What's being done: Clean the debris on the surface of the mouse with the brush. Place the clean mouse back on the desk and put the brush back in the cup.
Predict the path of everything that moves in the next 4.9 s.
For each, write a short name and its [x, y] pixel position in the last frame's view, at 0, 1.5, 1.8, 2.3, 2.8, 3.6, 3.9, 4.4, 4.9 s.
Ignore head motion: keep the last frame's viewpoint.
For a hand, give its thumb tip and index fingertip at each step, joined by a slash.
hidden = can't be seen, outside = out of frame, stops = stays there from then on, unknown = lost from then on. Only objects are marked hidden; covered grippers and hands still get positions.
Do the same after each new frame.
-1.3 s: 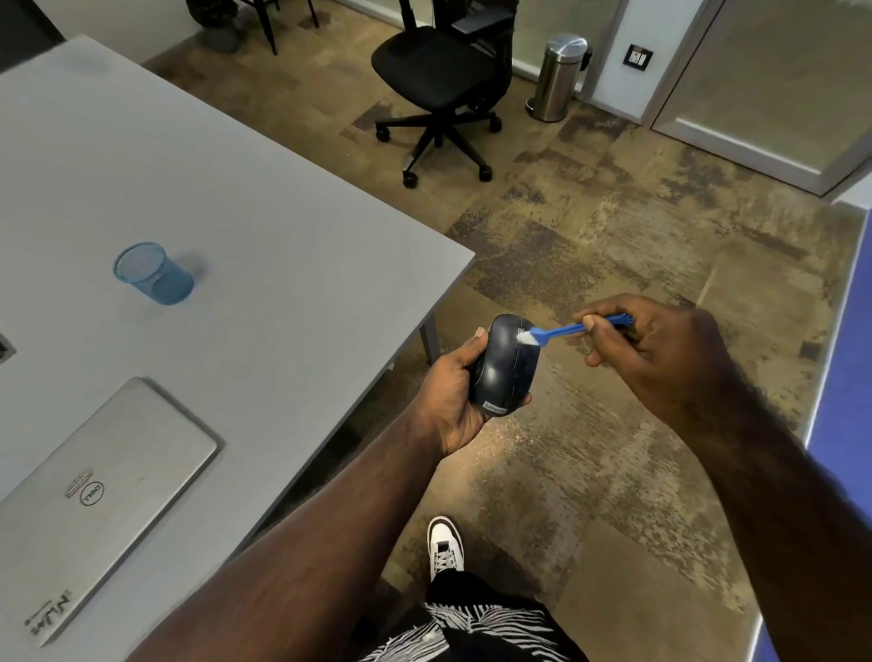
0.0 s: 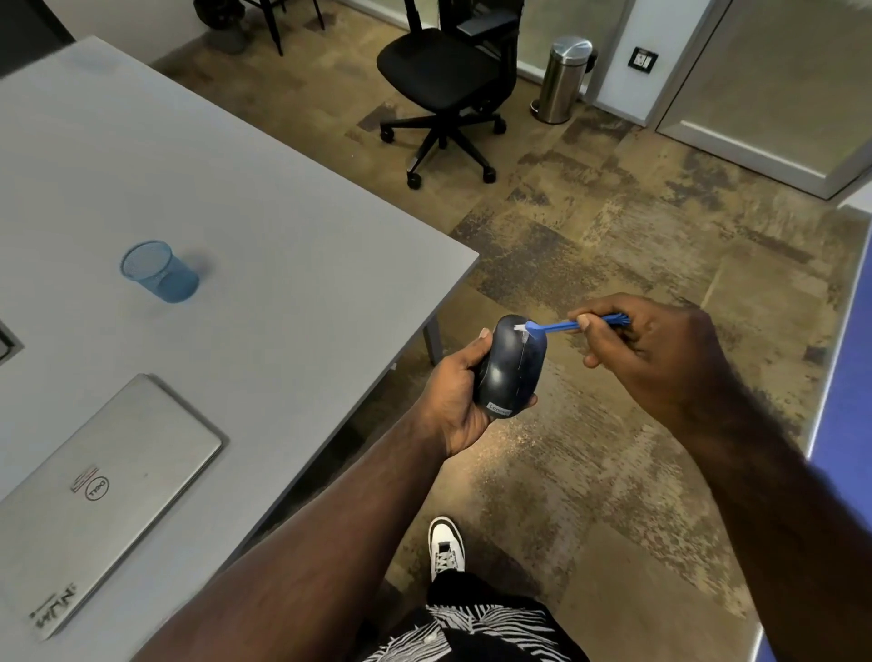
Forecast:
black computer mouse: [511, 366] [499, 356] [502, 356] [504, 353] [489, 350] [393, 348] [311, 349] [247, 340] [250, 341]
small blue brush with white bristles: [572, 325] [560, 348] [563, 339] [527, 382] [562, 351] [491, 290] [363, 322] [280, 341] [276, 342]
left hand: [491, 335]/[524, 346] [468, 329]/[516, 337] [473, 330]/[518, 339] [476, 328]/[512, 334] [461, 325]/[499, 325] [380, 336]/[388, 330] [297, 341]/[300, 337] [234, 338]/[245, 337] [240, 342]/[241, 341]
right hand: [585, 316]/[572, 307] [571, 344]/[561, 333] [573, 341]/[561, 326] [539, 375]/[527, 365] [574, 350]/[564, 334] [499, 251]/[490, 235] [329, 287]/[326, 301] [249, 317]/[259, 336] [252, 323]/[260, 338]

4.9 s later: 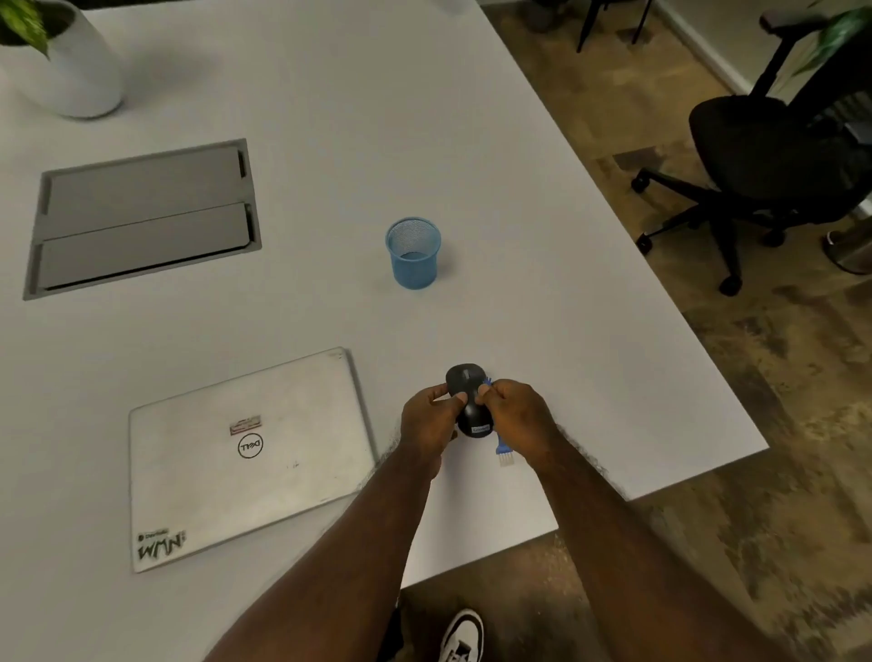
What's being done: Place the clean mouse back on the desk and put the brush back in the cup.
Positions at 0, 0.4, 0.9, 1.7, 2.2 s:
small blue brush with white bristles: [499, 423] [489, 427] [498, 425] [458, 241] [410, 244]
left hand: [460, 396]/[457, 387] [459, 405]/[464, 404] [448, 401]/[436, 391] [295, 405]/[277, 377] [283, 398]/[276, 384]
right hand: [486, 384]/[483, 405] [479, 393]/[479, 414] [487, 389]/[483, 409] [458, 240]/[454, 237] [412, 241]/[414, 237]

